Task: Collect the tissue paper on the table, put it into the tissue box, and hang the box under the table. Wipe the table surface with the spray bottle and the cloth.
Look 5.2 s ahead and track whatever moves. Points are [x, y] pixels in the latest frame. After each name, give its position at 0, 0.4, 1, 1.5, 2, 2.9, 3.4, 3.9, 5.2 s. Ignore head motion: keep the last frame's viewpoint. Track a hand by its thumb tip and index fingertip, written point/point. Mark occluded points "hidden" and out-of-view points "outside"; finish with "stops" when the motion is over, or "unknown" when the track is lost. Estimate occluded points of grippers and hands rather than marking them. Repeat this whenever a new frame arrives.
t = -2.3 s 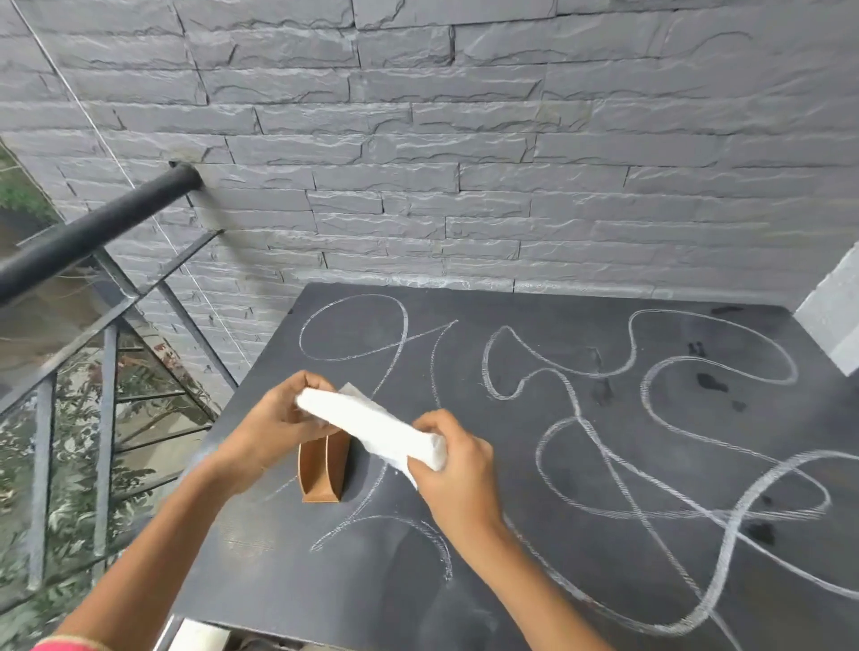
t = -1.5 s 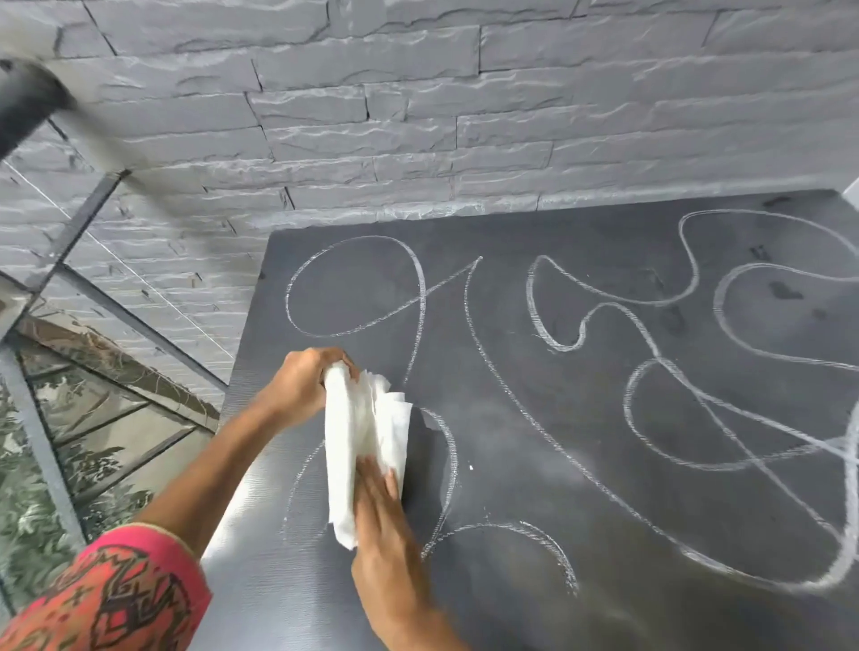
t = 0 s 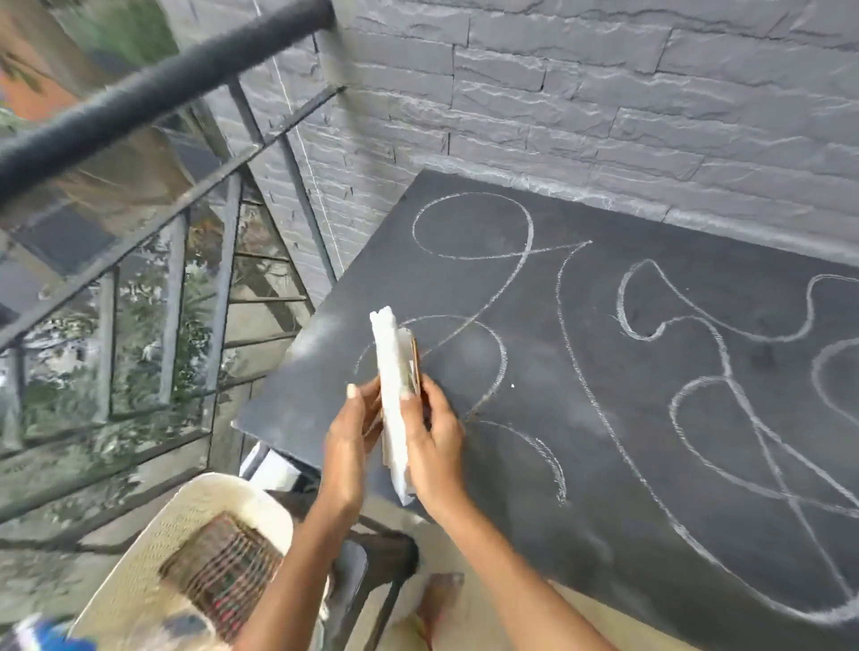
stack of white tissue paper: [395, 400] [334, 589] [343, 572] [339, 571] [330, 595] [317, 533] stops
brown wooden tissue holder: [413, 383] [348, 559] [349, 555] [344, 552] [321, 611] hidden hidden [355, 551] [355, 551]
clear spray bottle with blue trigger head: [87, 642] [87, 642] [87, 642] [87, 642] [87, 642] outside outside outside [337, 513]
brown checkered cloth: [225, 569] [225, 569] [225, 569] [225, 569] [225, 569] [231, 577] [221, 583] [200, 507] [641, 333]
left hand: [356, 381]/[393, 372] [274, 624]/[325, 568] [313, 568]/[341, 554] [296, 577]/[334, 572] outside/[253, 641] [116, 616]/[63, 623] [113, 607]/[82, 614] [78, 620]/[60, 613] [363, 451]/[362, 447]
right hand: [406, 392]/[408, 366] [359, 600]/[346, 543] [355, 567]/[337, 537] [345, 566]/[334, 549] [289, 595]/[286, 554] [233, 568]/[259, 535] [216, 566]/[222, 553] [184, 484]/[212, 439] [671, 293]/[685, 277]

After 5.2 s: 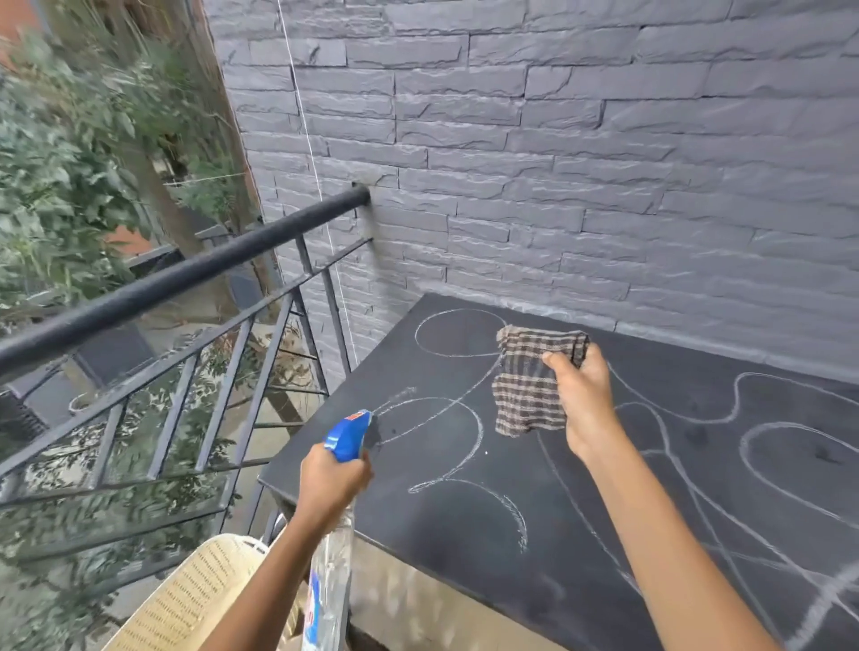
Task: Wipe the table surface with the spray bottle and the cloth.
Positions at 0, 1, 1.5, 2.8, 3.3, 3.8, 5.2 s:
clear spray bottle with blue trigger head: [336, 517] [310, 383] [208, 429] [266, 392] [299, 385] [297, 384] [355, 333]
brown checkered cloth: [534, 378] [469, 373] [377, 414] [404, 395] [438, 395] [385, 415] [405, 362]
left hand: [359, 467]/[359, 472] [333, 351]/[340, 332] [226, 405]/[229, 377] [276, 370]/[277, 347] [307, 368]/[314, 348] [312, 366]/[312, 344] [369, 322]/[368, 306]
right hand: [549, 354]/[554, 344] [476, 361]/[491, 339] [352, 429]/[354, 411] [381, 411]/[372, 392] [420, 411]/[409, 393] [374, 450]/[355, 433] [387, 377]/[372, 368]

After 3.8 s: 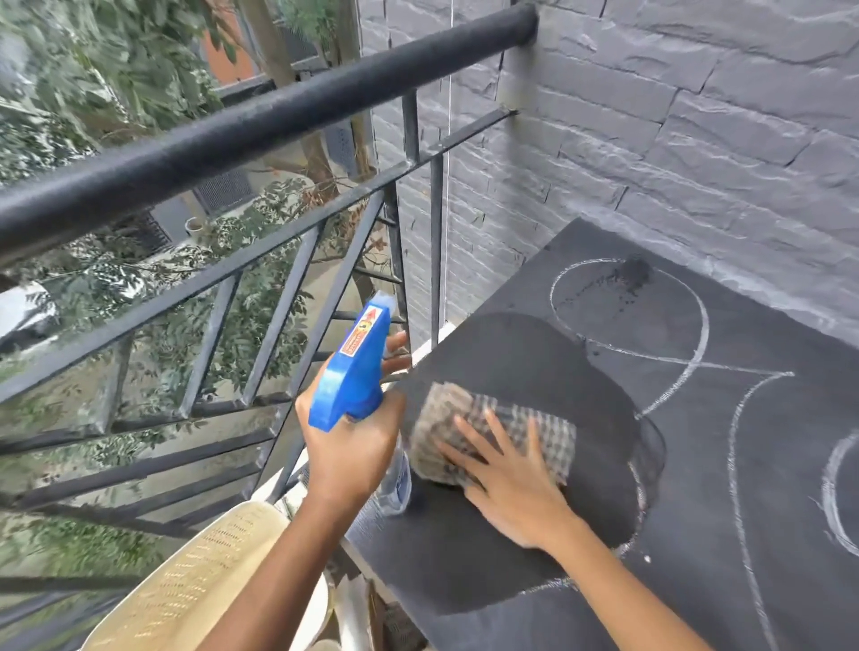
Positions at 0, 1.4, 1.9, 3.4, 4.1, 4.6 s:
clear spray bottle with blue trigger head: [369, 416] [489, 322] [482, 318] [513, 269] [570, 226] [550, 218]
brown checkered cloth: [491, 436] [533, 346] [614, 291] [653, 318] [623, 249] [613, 247]
left hand: [401, 395]/[406, 345] [514, 306]/[525, 280] [507, 307]/[514, 284] [522, 266]/[532, 254] [584, 238]/[597, 229] [570, 222]/[554, 229]
right hand: [466, 485]/[440, 444] [501, 361]/[480, 337] [579, 291]/[577, 270] [616, 320]/[613, 293] [579, 251]/[583, 235] [585, 247]/[587, 227]

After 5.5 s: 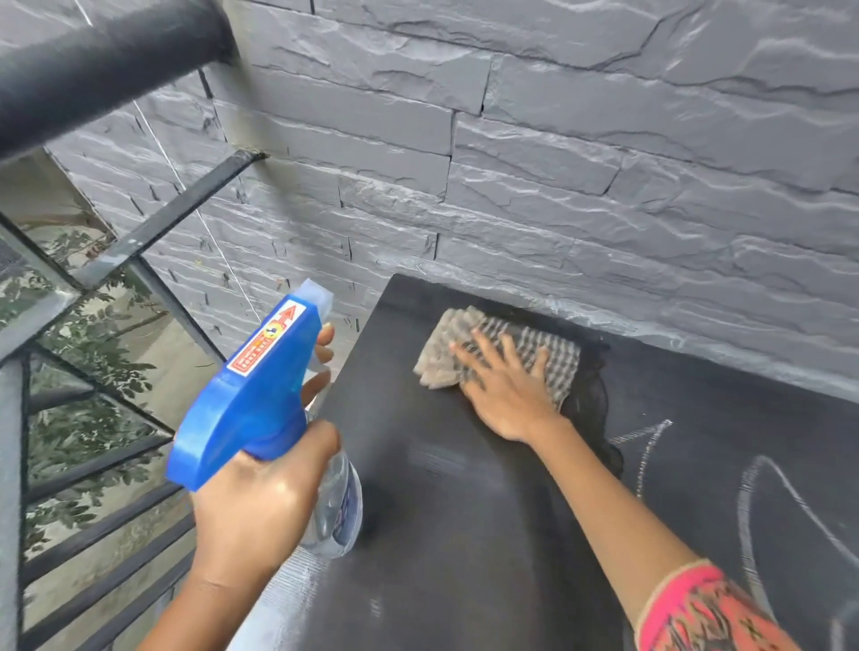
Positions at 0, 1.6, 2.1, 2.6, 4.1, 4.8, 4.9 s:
clear spray bottle with blue trigger head: [293, 436] [244, 533] outside outside hidden hidden hidden
brown checkered cloth: [497, 357] [494, 502] outside [373, 559] outside outside outside
left hand: [335, 428]/[277, 452] [277, 495]/[295, 422] unknown
right hand: [463, 372]/[452, 337] [460, 532]/[440, 473] outside [301, 611]/[286, 546] outside outside outside

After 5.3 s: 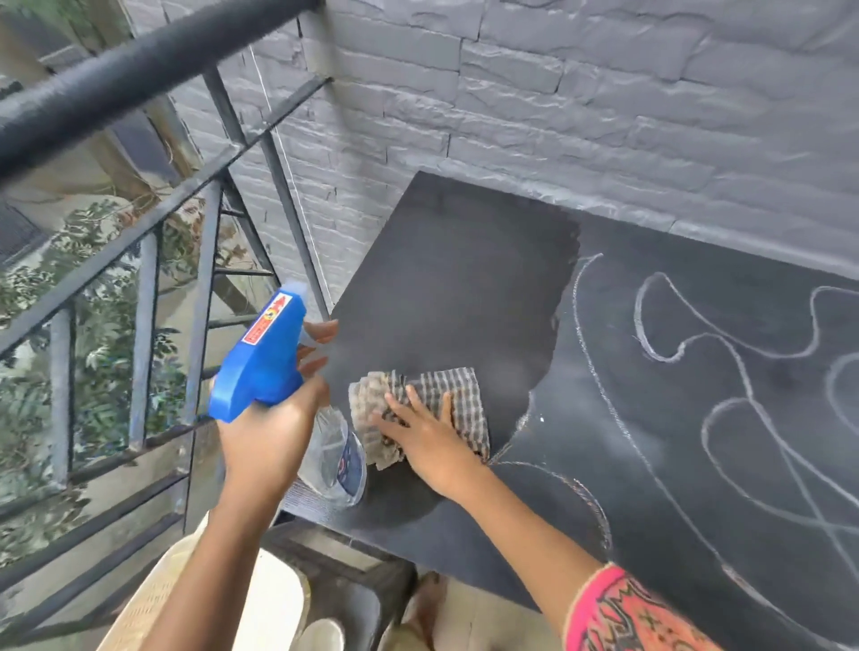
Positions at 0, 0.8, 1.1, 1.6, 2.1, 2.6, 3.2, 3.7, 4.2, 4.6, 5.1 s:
clear spray bottle with blue trigger head: [298, 403] outside outside [529, 601] [537, 404] [552, 303] [556, 203] [556, 193] stops
brown checkered cloth: [419, 416] [798, 536] [844, 547] outside [799, 356] [723, 331] [605, 281] [569, 242] [548, 229] [641, 246] [637, 278]
left hand: [315, 384]/[320, 364] outside outside [556, 512]/[561, 526] [578, 339]/[579, 347] [593, 254]/[592, 262] [573, 180]/[556, 183] [564, 186]/[579, 159] [567, 186]/[577, 172] [570, 180]/[590, 152] [568, 184]/[582, 159]
right hand: [422, 434]/[375, 410] [840, 548]/[798, 486] outside/[854, 504] outside [814, 364]/[810, 314] [737, 338]/[725, 298] [577, 283]/[579, 257] [547, 251]/[537, 230] [518, 234]/[510, 216] [608, 241]/[612, 224] [607, 283]/[606, 260]

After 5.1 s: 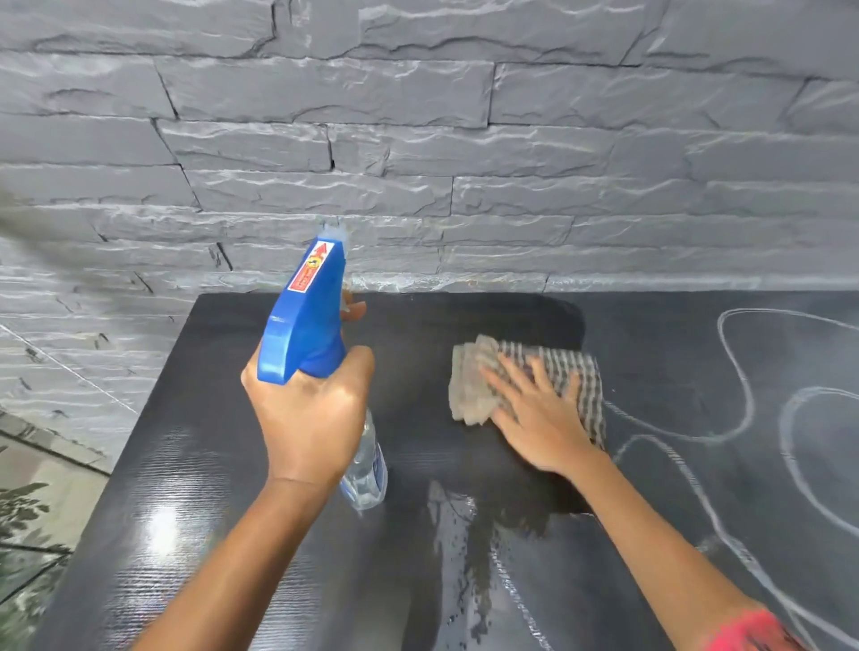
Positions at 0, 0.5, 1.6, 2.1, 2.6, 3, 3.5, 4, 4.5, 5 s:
clear spray bottle with blue trigger head: [336, 383] [334, 379] outside outside outside outside outside outside outside outside
brown checkered cloth: [526, 387] [429, 317] [455, 519] [556, 498] [516, 625] [489, 544] [589, 599] outside outside outside
left hand: [356, 351]/[361, 312] [353, 352]/[353, 347] [223, 622]/[234, 537] outside/[243, 613] outside/[242, 612] outside/[241, 600] outside/[251, 581] outside outside outside
right hand: [490, 405]/[481, 366] [400, 332]/[385, 308] [410, 553]/[387, 499] [499, 498]/[492, 447] outside/[447, 605] [437, 563]/[426, 505] [530, 617]/[520, 549] outside outside outside

